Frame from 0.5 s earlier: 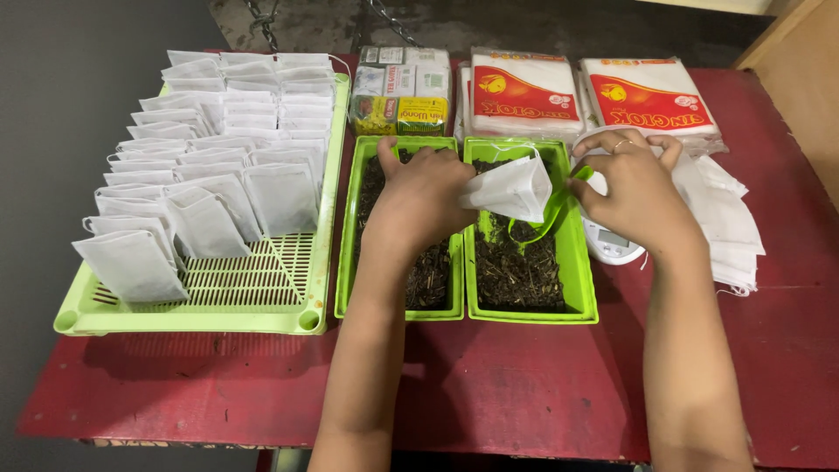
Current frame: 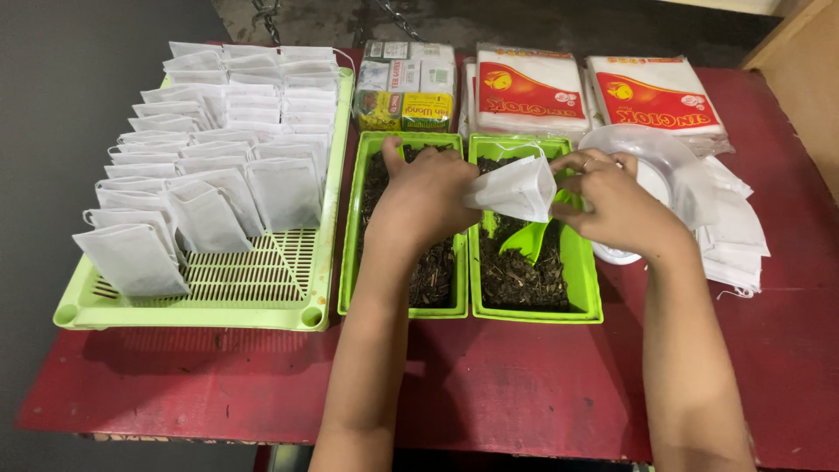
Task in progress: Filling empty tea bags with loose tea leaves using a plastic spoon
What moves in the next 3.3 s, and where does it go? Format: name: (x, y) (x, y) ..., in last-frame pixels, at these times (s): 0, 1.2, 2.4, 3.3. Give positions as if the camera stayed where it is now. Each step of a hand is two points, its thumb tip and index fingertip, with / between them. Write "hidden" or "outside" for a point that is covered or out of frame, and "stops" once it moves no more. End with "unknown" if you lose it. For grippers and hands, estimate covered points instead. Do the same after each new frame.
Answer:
green plastic spoon: (544, 222) (630, 155) (581, 156) (563, 216)
left hand: (476, 209)/(471, 195) (458, 218)/(454, 217) (500, 219)/(471, 223) (487, 215)/(468, 226)
right hand: (547, 214)/(556, 204) (701, 125)/(690, 130) (633, 160)/(627, 150) (581, 204)/(579, 202)

